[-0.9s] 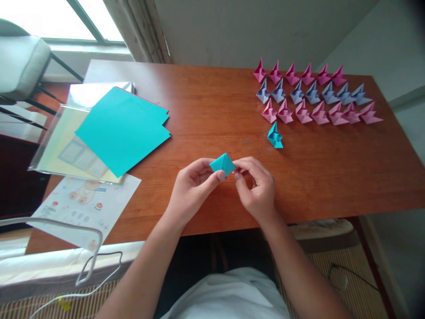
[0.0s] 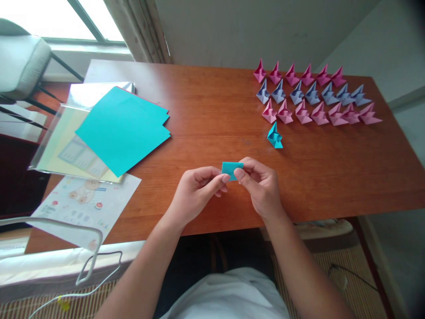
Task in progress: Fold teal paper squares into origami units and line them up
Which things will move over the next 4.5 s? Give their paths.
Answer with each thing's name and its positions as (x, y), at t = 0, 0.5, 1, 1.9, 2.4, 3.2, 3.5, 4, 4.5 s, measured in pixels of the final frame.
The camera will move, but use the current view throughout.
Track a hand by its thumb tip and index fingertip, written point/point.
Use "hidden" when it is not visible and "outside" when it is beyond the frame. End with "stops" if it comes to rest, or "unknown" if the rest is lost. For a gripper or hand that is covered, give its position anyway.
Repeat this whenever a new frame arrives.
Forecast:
left hand: (235, 179)/(228, 190) (239, 182)/(230, 190) (233, 177)/(230, 190) (228, 173)/(228, 187) (232, 178)/(230, 188) (235, 186)/(231, 193) (234, 180)/(227, 191) (236, 184)/(231, 190) (236, 183)/(225, 192)
right hand: (234, 171)/(235, 177) (235, 169)/(234, 176) (237, 167)/(236, 177) (237, 167)/(238, 176) (237, 166)/(237, 173) (235, 168)/(233, 173) (238, 166)/(234, 169) (236, 168)/(232, 172) (243, 165)/(234, 168)

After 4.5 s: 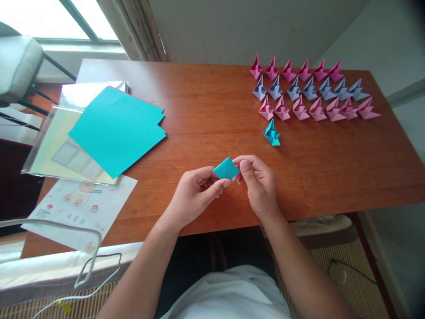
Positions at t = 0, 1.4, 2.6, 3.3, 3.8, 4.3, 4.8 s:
folded teal origami paper: (226, 169) (223, 169) (224, 175) (225, 180) (225, 175) (218, 168) (220, 175)
left hand: (233, 182)/(222, 191) (222, 171)/(216, 173) (226, 177)/(222, 177) (225, 176)/(223, 182) (226, 178)/(221, 180) (225, 177)/(219, 181) (223, 173)/(220, 176)
right hand: (239, 163)/(231, 167) (227, 174)/(227, 174) (228, 173)/(225, 173) (227, 173)/(223, 178) (231, 170)/(231, 174) (226, 172)/(225, 168) (221, 174)/(221, 171)

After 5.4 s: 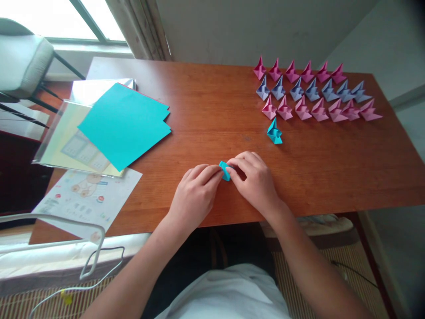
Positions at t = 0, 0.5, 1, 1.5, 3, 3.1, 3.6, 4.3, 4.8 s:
left hand: (217, 181)/(226, 175) (217, 179)/(225, 174) (221, 175)/(224, 176) (221, 169)/(221, 174) (218, 166)/(221, 163) (218, 167)/(221, 164) (221, 170)/(221, 162) (221, 175)/(223, 176) (222, 175)/(225, 177)
right hand: (229, 168)/(227, 169) (227, 180)/(226, 178) (225, 172)/(225, 176) (230, 170)/(230, 175) (226, 167)/(230, 169) (227, 168)/(229, 169) (227, 169)/(229, 166) (224, 171)/(227, 170) (226, 171)/(227, 173)

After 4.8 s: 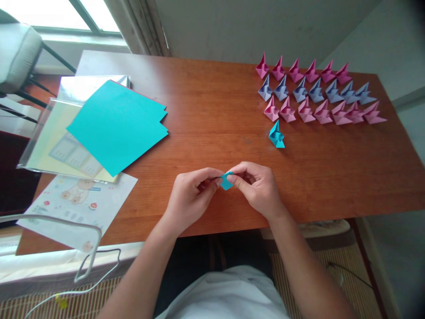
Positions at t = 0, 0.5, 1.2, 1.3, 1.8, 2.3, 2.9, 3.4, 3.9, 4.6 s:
folded teal origami paper: (226, 181) (223, 171) (225, 180) (225, 180) (227, 182) (225, 179) (225, 176) (231, 169) (224, 171) (220, 177)
left hand: (221, 181)/(225, 183) (220, 176)/(222, 173) (227, 183)/(222, 183) (227, 183)/(223, 183) (229, 184)/(223, 187) (227, 179)/(222, 181) (227, 180)/(224, 180) (229, 178)/(227, 173) (226, 178)/(222, 175) (223, 176)/(222, 164)
right hand: (226, 177)/(228, 179) (231, 176)/(228, 170) (230, 180)/(229, 181) (231, 180)/(229, 182) (232, 179)/(235, 185) (231, 177)/(230, 179) (229, 179)/(231, 177) (233, 174)/(235, 173) (226, 180)/(228, 178) (233, 180)/(221, 181)

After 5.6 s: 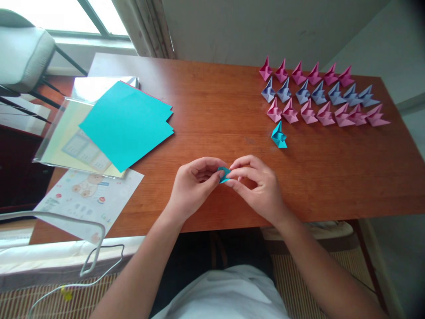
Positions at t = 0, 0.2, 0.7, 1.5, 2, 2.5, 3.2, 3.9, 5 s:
folded teal origami paper: (224, 175) (223, 172) (223, 169) (219, 171) (218, 169) (212, 166) (213, 164) (214, 165) (223, 166)
left hand: (229, 174)/(226, 169) (225, 169)/(219, 163) (228, 172)/(224, 169) (223, 172)/(222, 169) (220, 168)/(222, 167) (213, 162)/(215, 162) (222, 168)/(216, 163) (219, 165)/(215, 160) (227, 169)/(227, 160)
right hand: (228, 181)/(227, 181) (232, 177)/(231, 169) (231, 171)/(230, 174) (226, 172)/(223, 174) (226, 168)/(224, 174) (223, 175)/(211, 170) (226, 168)/(219, 168) (226, 174)/(214, 167) (228, 170)/(232, 174)

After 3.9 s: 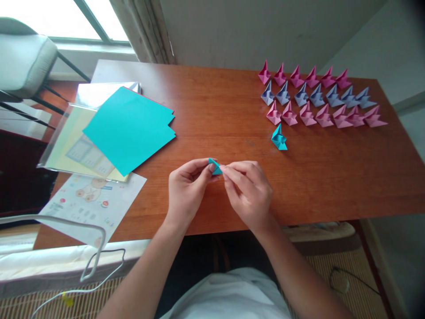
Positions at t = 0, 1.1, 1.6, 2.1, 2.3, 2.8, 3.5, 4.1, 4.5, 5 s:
folded teal origami paper: (215, 167) (224, 169) (225, 175) (227, 168) (228, 167) (229, 166) (226, 168) (224, 170) (222, 168) (220, 168)
left hand: (220, 168)/(216, 162) (229, 172)/(228, 163) (232, 175)/(229, 170) (231, 181)/(223, 173) (231, 182)/(222, 177) (228, 178)/(223, 175) (233, 178)/(222, 168) (233, 175)/(223, 175) (233, 174)/(222, 173) (231, 171)/(219, 172)
right hand: (227, 177)/(216, 170) (230, 173)/(233, 176) (225, 175)/(230, 171) (233, 169)/(232, 171) (231, 173)/(234, 175) (233, 171)/(237, 174) (229, 173)/(232, 173) (225, 174)/(227, 169) (223, 172)/(225, 170) (222, 171)/(224, 170)

